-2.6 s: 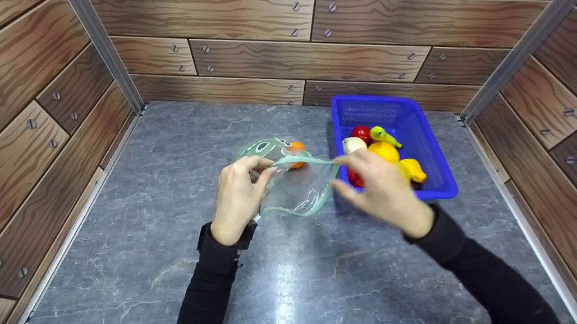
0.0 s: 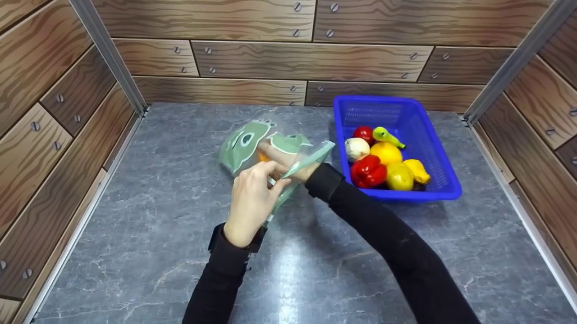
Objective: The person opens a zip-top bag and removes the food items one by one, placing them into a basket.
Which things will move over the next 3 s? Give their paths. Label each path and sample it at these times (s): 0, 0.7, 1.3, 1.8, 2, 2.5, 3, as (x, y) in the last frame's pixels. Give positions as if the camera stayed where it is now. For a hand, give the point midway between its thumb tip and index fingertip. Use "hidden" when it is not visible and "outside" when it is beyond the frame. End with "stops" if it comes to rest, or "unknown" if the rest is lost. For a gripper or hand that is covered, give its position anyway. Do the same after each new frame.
clear zip-top bag with green print: (270, 160) (294, 150) (287, 156) stops
small orange pumpkin-like fruit: hidden (293, 190) (372, 174) (414, 148) (415, 145) (412, 145) (410, 146)
left hand: (297, 182) (279, 173) stops

